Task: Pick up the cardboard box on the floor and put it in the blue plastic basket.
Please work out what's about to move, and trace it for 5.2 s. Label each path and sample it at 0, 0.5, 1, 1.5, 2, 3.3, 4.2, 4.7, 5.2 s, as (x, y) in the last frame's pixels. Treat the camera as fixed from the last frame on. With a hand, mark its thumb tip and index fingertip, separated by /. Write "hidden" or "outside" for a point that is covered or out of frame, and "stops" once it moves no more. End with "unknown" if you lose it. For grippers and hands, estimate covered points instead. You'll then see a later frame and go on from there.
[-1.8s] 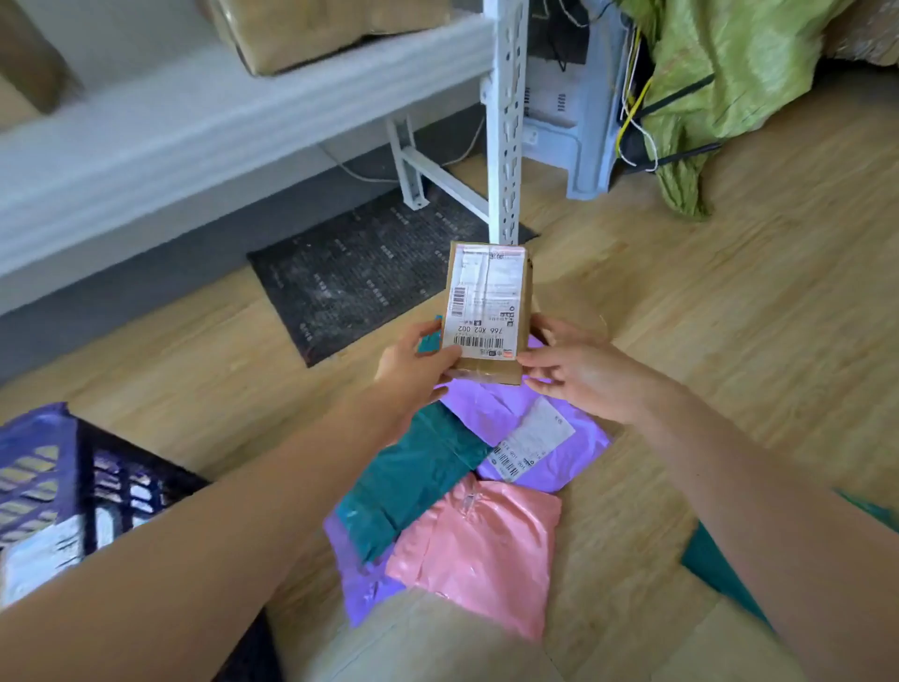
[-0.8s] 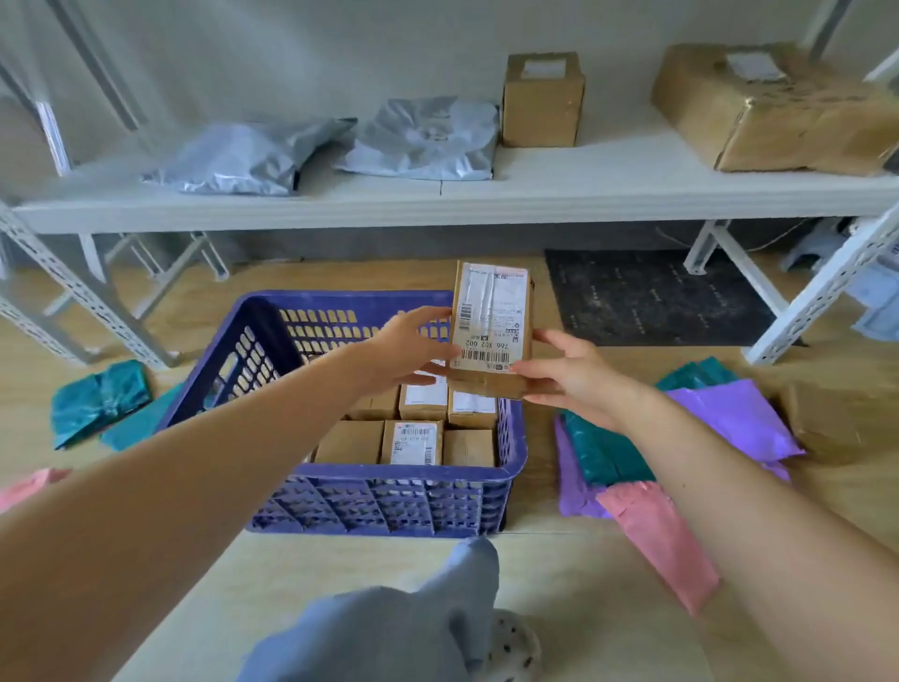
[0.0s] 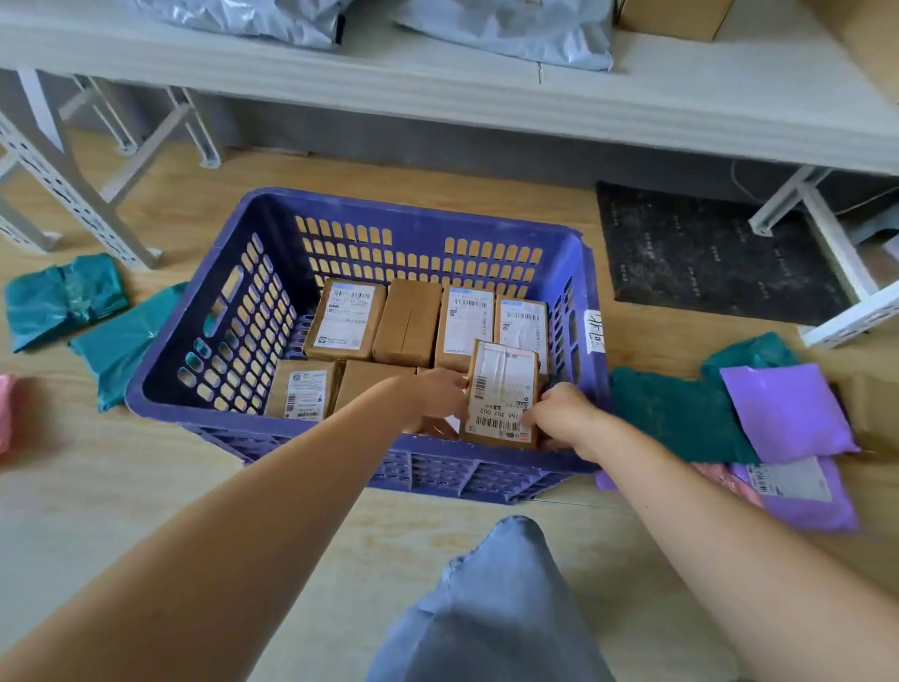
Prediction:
small cardboard box with red-edged label: (501, 394) (471, 366) (380, 322) (334, 299) (310, 301) (292, 315) stops
left hand: (467, 416)/(479, 393) (434, 379)/(436, 367) (330, 352)/(338, 315) (291, 321)/(296, 295) (280, 287)/(284, 289) (267, 365)/(266, 366) (289, 398)/(283, 385) (265, 397)/(280, 392) (286, 389)/(298, 381)
right hand: (521, 422)/(522, 411) (488, 398)/(496, 372) (385, 362)/(392, 348) (331, 329)/(356, 313) (295, 323)/(323, 310) (330, 374)/(322, 356) (317, 368)/(310, 365) (292, 361)/(309, 366) (436, 317)/(436, 310)

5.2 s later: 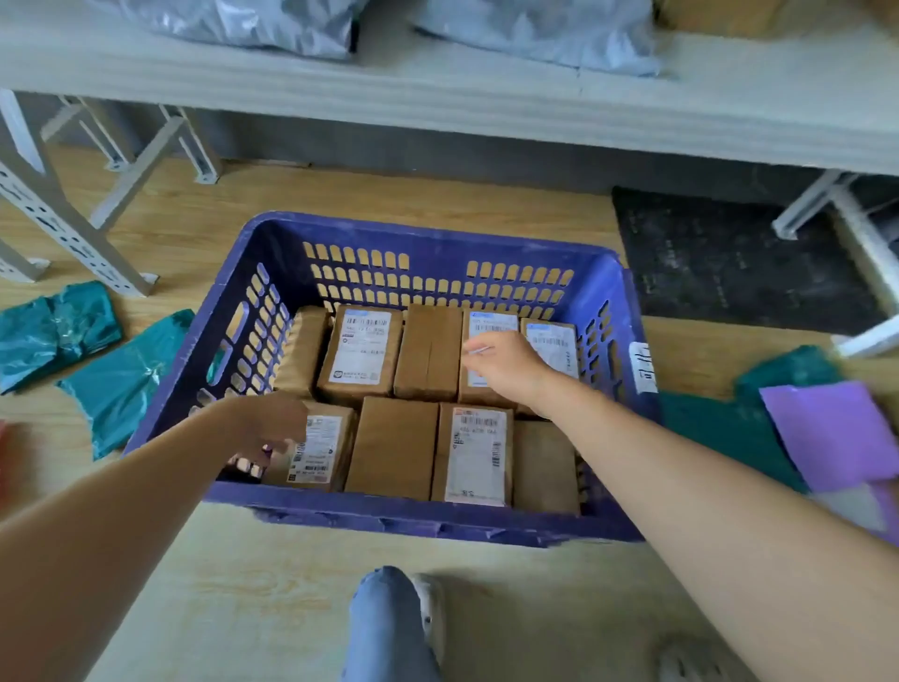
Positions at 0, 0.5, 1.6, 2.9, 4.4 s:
plain taped cardboard box: hidden outside outside outside (472, 326)
left hand: (301, 440)/(313, 428) (775, 332)/(797, 311) outside outside (419, 371)/(424, 348)
right hand: (464, 355)/(461, 345) outside/(892, 306) outside outside (491, 374)/(501, 357)

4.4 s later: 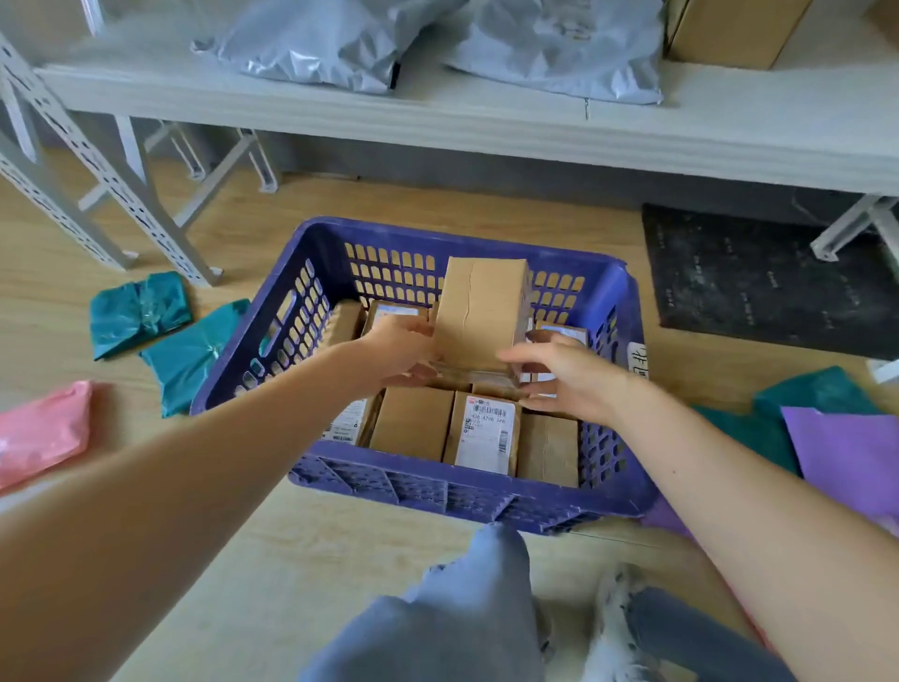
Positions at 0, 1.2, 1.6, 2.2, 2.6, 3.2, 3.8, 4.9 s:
plain taped cardboard box: (482, 316) (447, 405) (446, 404) (428, 402) (430, 403) (429, 403) (427, 401) (456, 406)
brown tape-wrapped cardboard box: (548, 450) hidden (545, 460) (519, 455) (519, 456) (521, 453) (527, 448) (551, 474)
cardboard box with large barcode label: (483, 433) (483, 433) (483, 433) (459, 438) (459, 437) (482, 447) stops
smooth unlabelled cardboard box: (412, 422) (412, 422) (412, 422) (378, 427) (377, 425) (411, 436) stops
left hand: (432, 352)/(439, 334) (440, 405)/(428, 379) (439, 398)/(399, 389) (425, 387)/(382, 391) (422, 388)/(385, 386) (423, 386)/(398, 398) (419, 383)/(391, 397) (445, 402)/(435, 405)

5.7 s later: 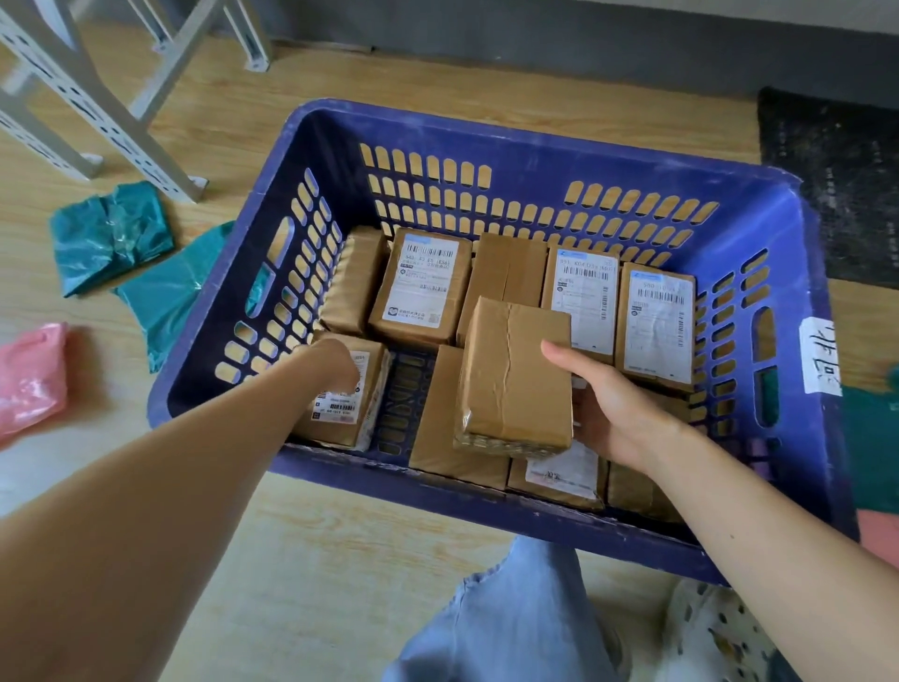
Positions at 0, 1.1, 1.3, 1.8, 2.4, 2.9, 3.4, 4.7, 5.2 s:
plain taped cardboard box: (515, 375) (517, 364) (507, 347) (380, 295) (349, 299) (365, 333) (344, 305) (346, 323) (341, 335)
cardboard box with narrow white label: (341, 391) (372, 395) (388, 394) (348, 410) (348, 410) (348, 410) (367, 406) (378, 387) (377, 393)
left hand: (347, 385)/(331, 371) (397, 398)/(361, 381) (410, 385)/(371, 384) (317, 247)/(341, 301) (376, 353)/(300, 249) (365, 318)/(333, 281) (353, 322)/(342, 222) (371, 355)/(354, 273) (370, 356)/(356, 268)
right hand: (536, 353)/(521, 352) (544, 342)/(525, 348) (535, 330)/(526, 333) (399, 280)/(391, 286) (351, 343)/(342, 327) (396, 343)/(374, 322) (380, 413)/(349, 370) (378, 444)/(383, 324) (376, 445)/(388, 321)

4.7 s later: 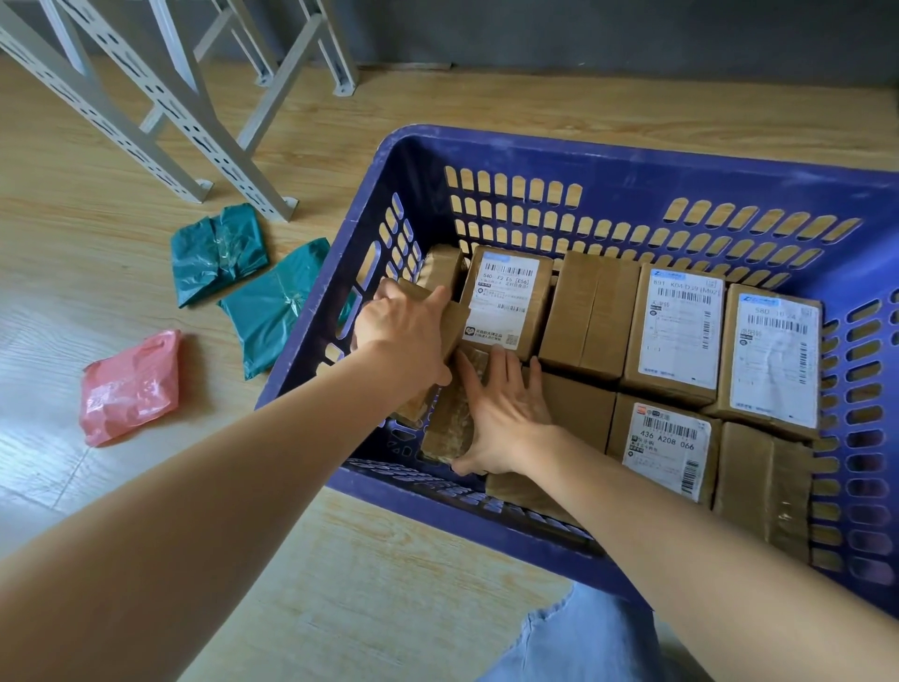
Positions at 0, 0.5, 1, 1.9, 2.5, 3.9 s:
plain taped cardboard box: (426, 345) (420, 356) (412, 383) (399, 384) (393, 391) (406, 410)
cardboard box with narrow white label: (455, 412) (454, 417) (465, 435) (468, 427) stops
left hand: (448, 378)/(434, 295) (448, 379)/(437, 290) (465, 368)/(438, 306) (430, 310)/(427, 319) (448, 315)/(424, 327) (365, 454)/(363, 463)
right hand: (452, 467)/(460, 345) (450, 468)/(465, 343) (426, 453)/(466, 336) (414, 351)/(423, 328) (413, 353)/(413, 338) (438, 466)/(402, 425)

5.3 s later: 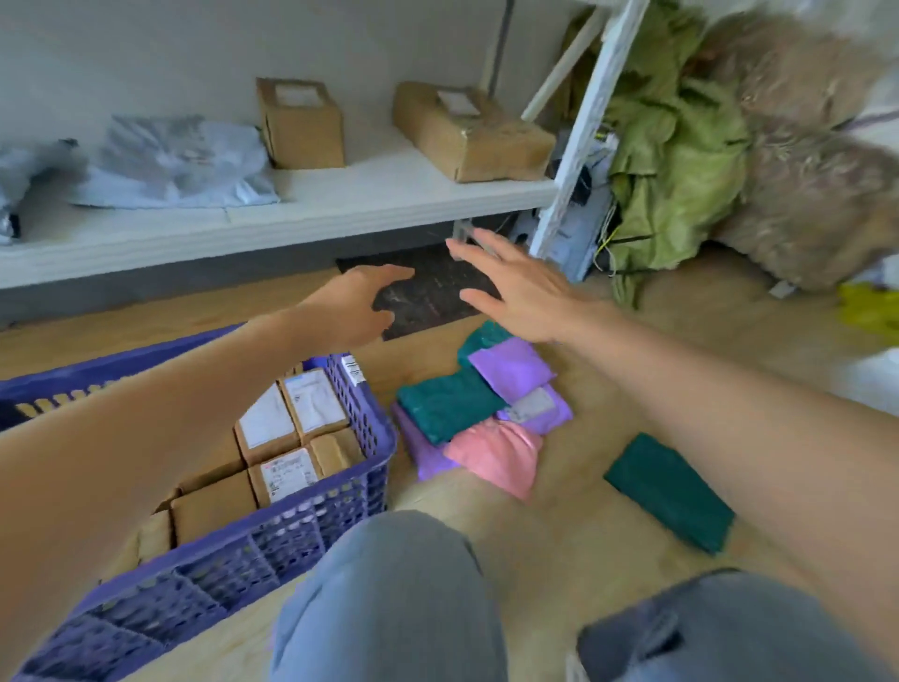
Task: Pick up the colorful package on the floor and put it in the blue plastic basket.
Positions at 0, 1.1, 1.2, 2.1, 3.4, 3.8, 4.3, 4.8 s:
small purple mailer package: hidden outside outside outside (498, 334) (297, 340) (242, 391) (272, 394)
left hand: (386, 312)/(410, 267) (751, 585)/(770, 565) (757, 621)/(778, 604) outside (461, 268)/(452, 292) (220, 276)/(240, 293) (205, 409)/(192, 397) (237, 420)/(216, 407)
right hand: (463, 288)/(450, 234) (823, 644)/(830, 614) outside/(834, 661) outside (541, 333)/(536, 334) (365, 325)/(366, 327) (285, 373)/(293, 361) (299, 402)/(306, 375)

